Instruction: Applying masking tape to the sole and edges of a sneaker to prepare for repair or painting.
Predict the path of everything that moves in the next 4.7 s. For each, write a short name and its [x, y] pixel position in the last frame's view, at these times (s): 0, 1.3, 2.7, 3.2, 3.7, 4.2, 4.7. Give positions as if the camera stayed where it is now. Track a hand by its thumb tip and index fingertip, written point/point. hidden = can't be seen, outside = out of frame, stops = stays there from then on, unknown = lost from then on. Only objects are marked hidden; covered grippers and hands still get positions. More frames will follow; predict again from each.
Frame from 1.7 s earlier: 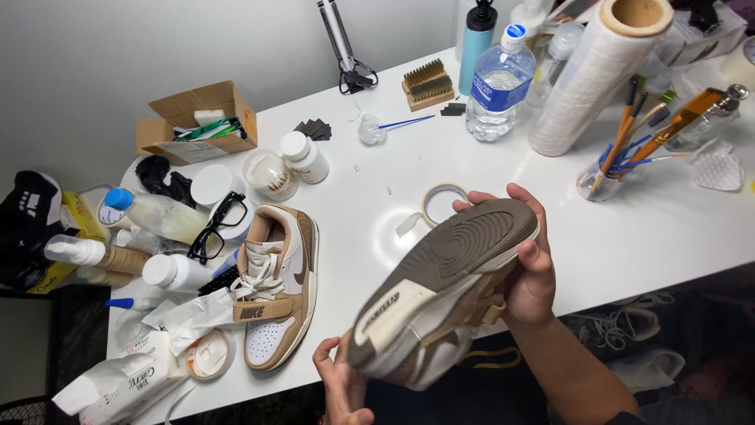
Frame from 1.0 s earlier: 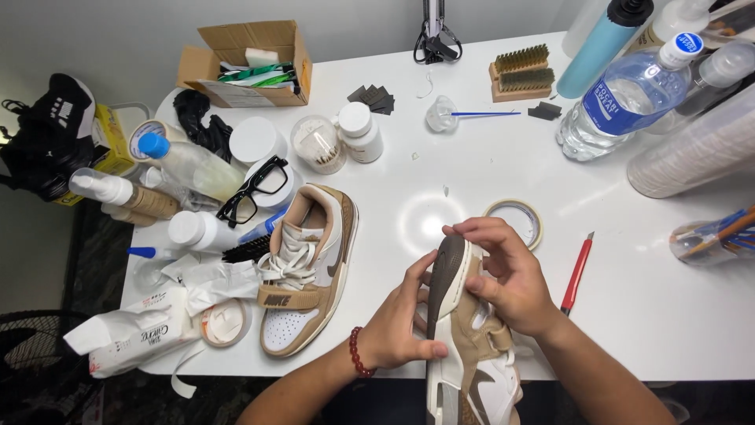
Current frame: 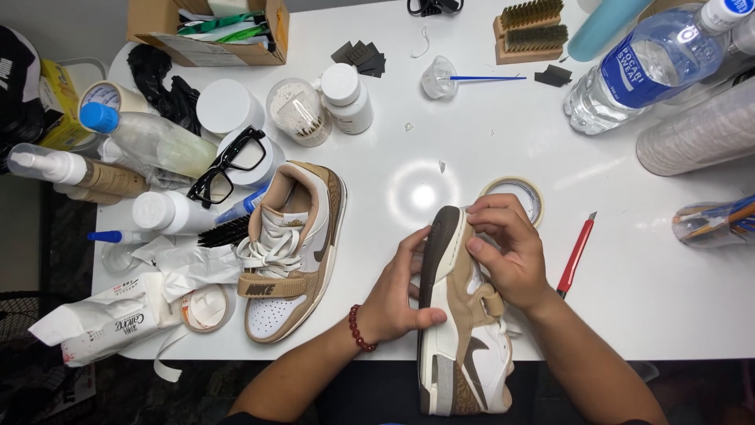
tan and white sneaker: [465, 316] [453, 325] [448, 319] [451, 327] [456, 343] [451, 345] [450, 320]
cream masking tape roll: [512, 201] [512, 201] [504, 207] [511, 234] [521, 270] [589, 382] [602, 346]
left hand: [445, 318]/[426, 226] [422, 311]/[414, 242] [419, 301]/[398, 218] [426, 286]/[395, 217] [429, 281]/[428, 216] [400, 301]/[397, 225] [395, 253]/[391, 205]
right hand: [471, 241]/[470, 220] [454, 243]/[453, 225] [515, 198]/[520, 177] [480, 213]/[478, 206] [531, 218]/[524, 216] [571, 301]/[561, 304] [585, 270]/[582, 274]

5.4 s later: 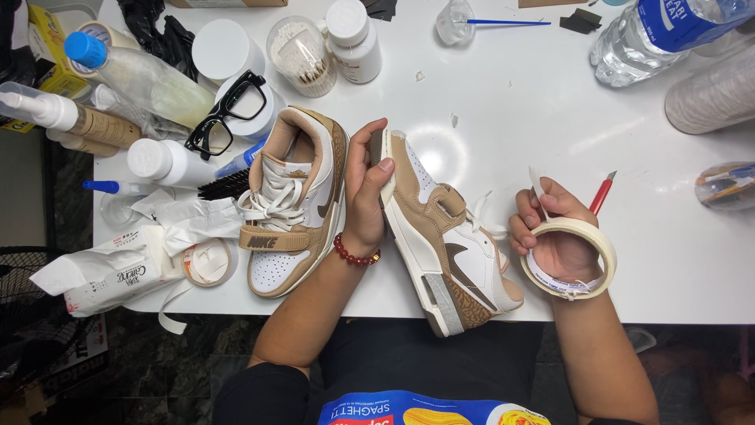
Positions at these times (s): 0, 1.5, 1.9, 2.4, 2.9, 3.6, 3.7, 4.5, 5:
tan and white sneaker: [445, 238] [440, 231] [437, 228] [442, 231] [444, 235] [444, 248] [440, 255] [437, 262] [429, 268]
cream masking tape roll: [569, 257] [560, 258] [557, 258] [555, 261] [562, 265] [571, 370] [551, 381] [499, 403] [482, 407]
left hand: [385, 164]/[385, 123] [381, 175]/[376, 123] [380, 164]/[374, 121] [387, 161]/[382, 124] [392, 166]/[388, 125] [433, 298]/[409, 202] [436, 305]/[409, 212] [440, 338]/[399, 308] [433, 375]/[396, 333]
right hand: [550, 196]/[536, 198] [544, 199]/[529, 197] [538, 199]/[523, 195] [539, 200]/[520, 203] [537, 207]/[525, 222] [517, 281]/[513, 289] [494, 292]/[491, 297] [459, 339]/[455, 344] [457, 340]/[458, 346]

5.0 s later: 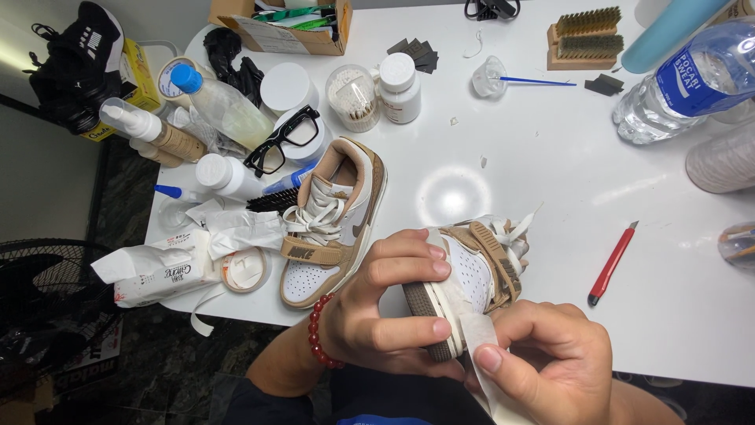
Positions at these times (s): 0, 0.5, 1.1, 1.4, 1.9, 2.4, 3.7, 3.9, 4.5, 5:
tan and white sneaker: [468, 279] [464, 283] [464, 282] [465, 281] [463, 282] [457, 284] [455, 278] [455, 278] [450, 270] [450, 269]
cream masking tape roll: [510, 416] hidden hidden hidden hidden hidden [502, 404] [500, 404] [504, 400] [495, 401]
left hand: [463, 382]/[439, 328] [463, 385]/[440, 325] [464, 378]/[454, 322] [465, 379]/[452, 312] [469, 374]/[446, 298] [458, 381]/[445, 323] [459, 365]/[440, 300] [457, 366]/[438, 302] [456, 360]/[431, 291] [455, 357]/[428, 289]
right hand: [487, 351]/[488, 357] [475, 353]/[479, 358] [475, 352]/[478, 357] [474, 351]/[477, 355] [472, 352]/[474, 356] [469, 352]/[473, 357] [467, 337]/[475, 349] [464, 338]/[470, 343] [460, 334]/[465, 327] [455, 335]/[463, 332]

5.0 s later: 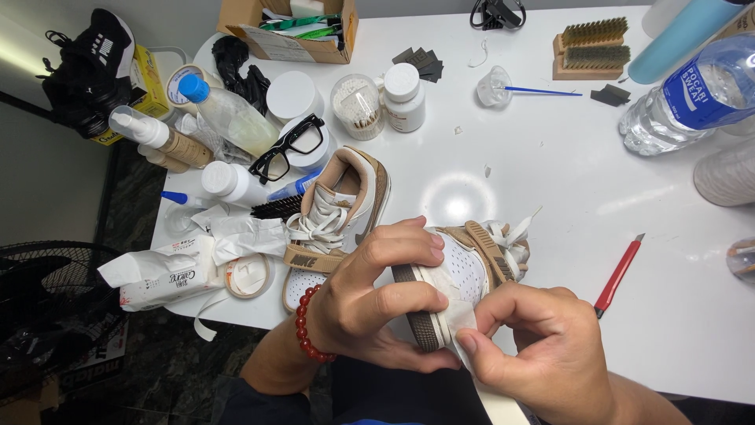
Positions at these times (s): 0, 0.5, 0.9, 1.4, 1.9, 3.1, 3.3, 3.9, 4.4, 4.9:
tan and white sneaker: [461, 274] [464, 273] [465, 273] [467, 275] [469, 279] [479, 251] [480, 247] [474, 269] [464, 273] [462, 270]
cream masking tape roll: [504, 408] [504, 408] [505, 401] [511, 394] [498, 394] [535, 381] [544, 376] [558, 377] [521, 378] [502, 376]
left hand: [465, 362]/[439, 293] [464, 364]/[442, 292] [466, 365]/[447, 290] [471, 369]/[448, 289] [466, 381]/[433, 291] [474, 330]/[475, 255] [474, 319]/[480, 251] [463, 330]/[474, 252] [457, 342]/[459, 265] [453, 327]/[453, 273]
right hand: [464, 340]/[472, 337] [463, 338]/[471, 336] [470, 333]/[475, 318] [471, 312]/[480, 303] [478, 332]/[486, 314] [487, 300]/[495, 275] [483, 292]/[491, 265] [476, 294]/[483, 273] [464, 305]/[464, 260] [461, 302]/[470, 252]

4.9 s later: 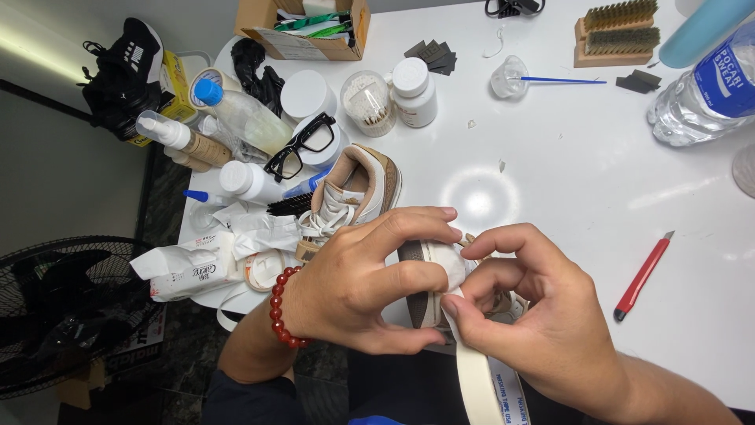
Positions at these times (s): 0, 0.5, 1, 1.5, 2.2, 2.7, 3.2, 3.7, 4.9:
tan and white sneaker: [449, 279] [448, 281] [447, 278] [450, 277] [457, 278] [456, 276] [452, 272] [452, 268] [461, 266]
cream masking tape roll: [493, 387] [474, 387] [466, 382] [462, 380] [461, 381] [463, 378] [459, 376] [437, 347] [470, 376]
left hand: [442, 336]/[438, 282] [440, 336]/[430, 284] [440, 336]/[426, 267] [443, 339]/[432, 268] [451, 350]/[442, 269] [447, 349]/[435, 265] [432, 328]/[431, 260] [434, 292]/[419, 244] [435, 245]/[423, 224]
right hand: [454, 310]/[464, 259] [447, 314]/[469, 257] [446, 313]/[467, 257] [450, 312]/[468, 258] [462, 313]/[472, 256] [455, 311]/[470, 255] [452, 311]/[468, 252] [448, 314]/[471, 238] [479, 387]/[478, 328]

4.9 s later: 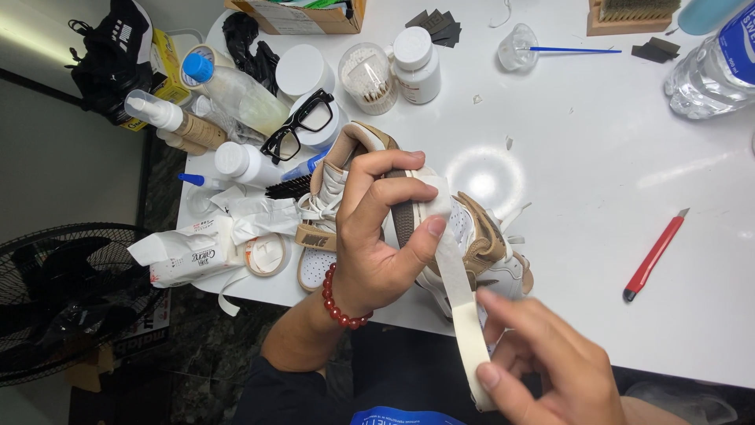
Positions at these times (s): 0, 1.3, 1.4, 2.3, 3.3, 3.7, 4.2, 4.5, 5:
tan and white sneaker: [466, 242] [457, 239] [458, 239] [456, 253] [464, 304] [462, 288] [463, 290] [464, 293] [466, 298]
cream masking tape roll: [477, 354] [493, 356] [484, 359] [451, 340] [488, 357] [478, 355] [471, 360] [474, 362] [479, 368]
left hand: [439, 220]/[425, 198] [440, 255]/[442, 216] [440, 256]/[442, 217] [442, 278]/[411, 215] [463, 364]/[427, 306] [454, 342]/[422, 284] [439, 337]/[414, 280] [445, 339]/[423, 282] [465, 341]/[433, 284]
right hand: [486, 365]/[485, 306] [461, 272]/[471, 268] [458, 274]/[469, 268] [462, 281]/[480, 271] [475, 276]/[493, 282] [471, 303]/[489, 285] [491, 265]/[484, 273] [478, 280]/[486, 279] [483, 263]/[496, 276]

